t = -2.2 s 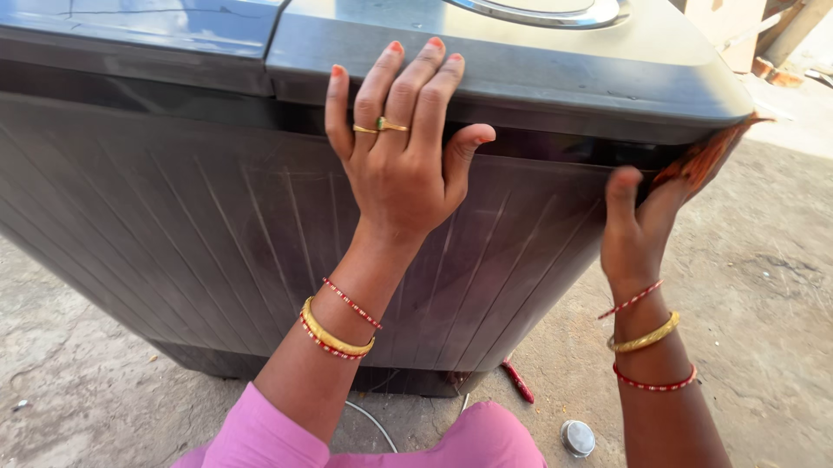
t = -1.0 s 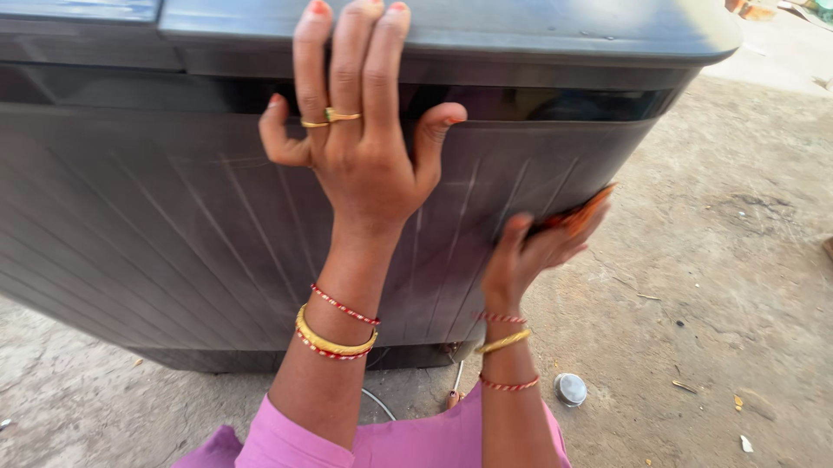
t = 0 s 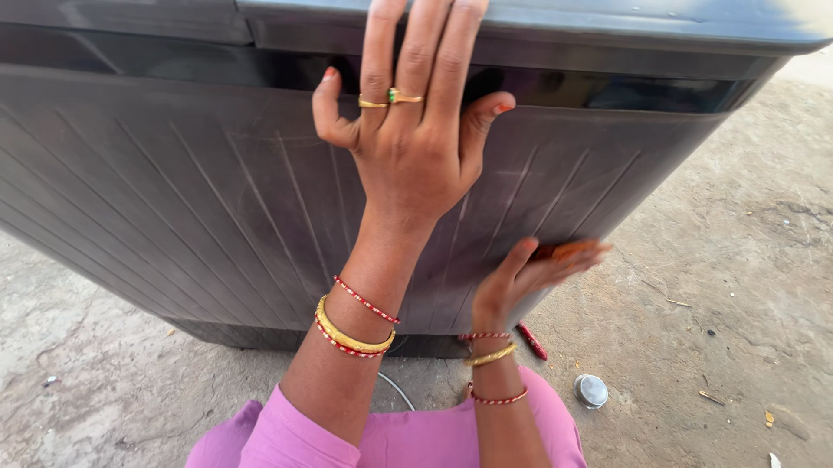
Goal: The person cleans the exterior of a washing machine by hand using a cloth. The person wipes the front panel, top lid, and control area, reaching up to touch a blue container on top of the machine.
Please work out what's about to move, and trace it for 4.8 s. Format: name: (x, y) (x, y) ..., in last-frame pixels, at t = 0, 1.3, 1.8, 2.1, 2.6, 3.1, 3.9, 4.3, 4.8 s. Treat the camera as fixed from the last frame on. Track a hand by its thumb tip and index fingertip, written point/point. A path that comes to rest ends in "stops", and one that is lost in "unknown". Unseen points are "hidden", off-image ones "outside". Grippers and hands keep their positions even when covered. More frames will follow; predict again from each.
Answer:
orange patterned cloth: (568, 250) hidden (366, 306) (370, 311) (360, 309) (369, 274) (355, 297) (342, 278) (308, 262)
left hand: (499, 90)/(464, 1) (508, 92)/(492, 19) (348, 297)/(350, 281) (363, 302)/(375, 300) (347, 301)/(366, 305) (340, 299)/(347, 296) (333, 309)/(331, 296) (313, 313)/(317, 284) (291, 316)/(290, 275)
right hand: (524, 247)/(594, 249) (391, 312)/(403, 273) (372, 315)/(363, 305) (381, 314)/(369, 301) (365, 323)/(353, 312) (362, 301)/(349, 285) (344, 316)/(333, 295) (334, 316)/(318, 285) (315, 304)/(300, 265)

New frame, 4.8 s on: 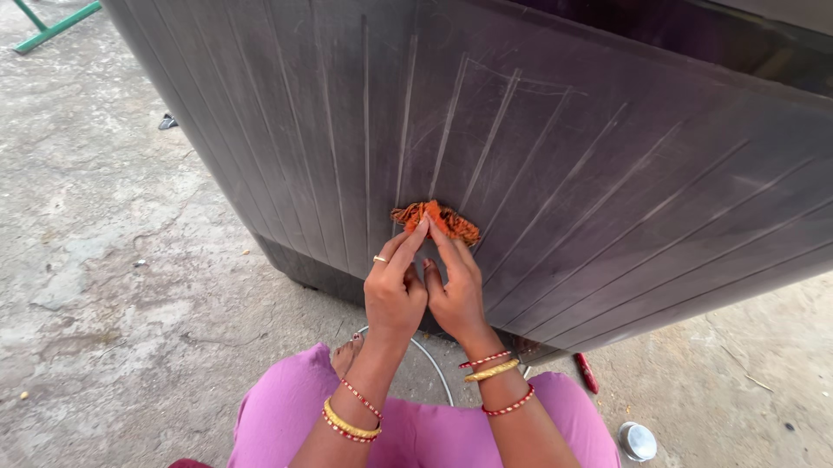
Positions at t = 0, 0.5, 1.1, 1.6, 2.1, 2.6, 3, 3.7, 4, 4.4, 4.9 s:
orange patterned cloth: (436, 221) (431, 259) (420, 267) (481, 262) (511, 275) (506, 274) (511, 274) (536, 284) (621, 262) (569, 296) (567, 294)
left hand: (406, 268)/(417, 229) (424, 285)/(426, 254) (405, 290)/(408, 264) (467, 288)/(471, 261) (489, 301)/(492, 271) (479, 296)/(477, 264) (485, 290)/(483, 271) (529, 304)/(528, 302) (573, 306)/(577, 274) (551, 313)/(557, 308) (542, 298)/(539, 317)
right hand: (429, 262)/(429, 222) (428, 284)/(428, 249) (414, 307)/(418, 266) (472, 283)/(481, 261) (493, 284)/(503, 273) (494, 282)/(498, 270) (492, 283)/(498, 272) (521, 299)/(526, 286) (604, 276)/(610, 272) (558, 302)/(560, 296) (545, 298)/(553, 297)

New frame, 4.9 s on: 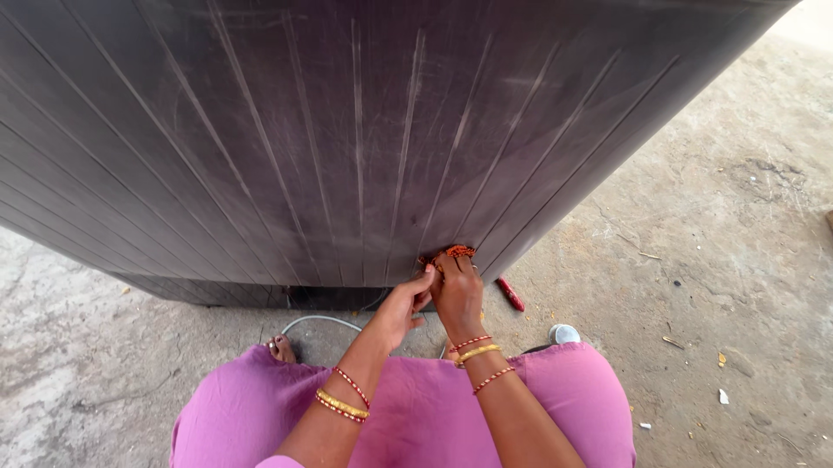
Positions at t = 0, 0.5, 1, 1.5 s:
orange patterned cloth: (452, 256) (436, 250) (437, 256) (442, 267)
left hand: (430, 266)/(434, 285) (404, 253)/(431, 266) (420, 262)/(441, 271) (437, 268)/(447, 265)
right hand: (432, 266)/(439, 263) (428, 267)/(428, 255) (424, 282)/(425, 273) (450, 277)/(441, 246)

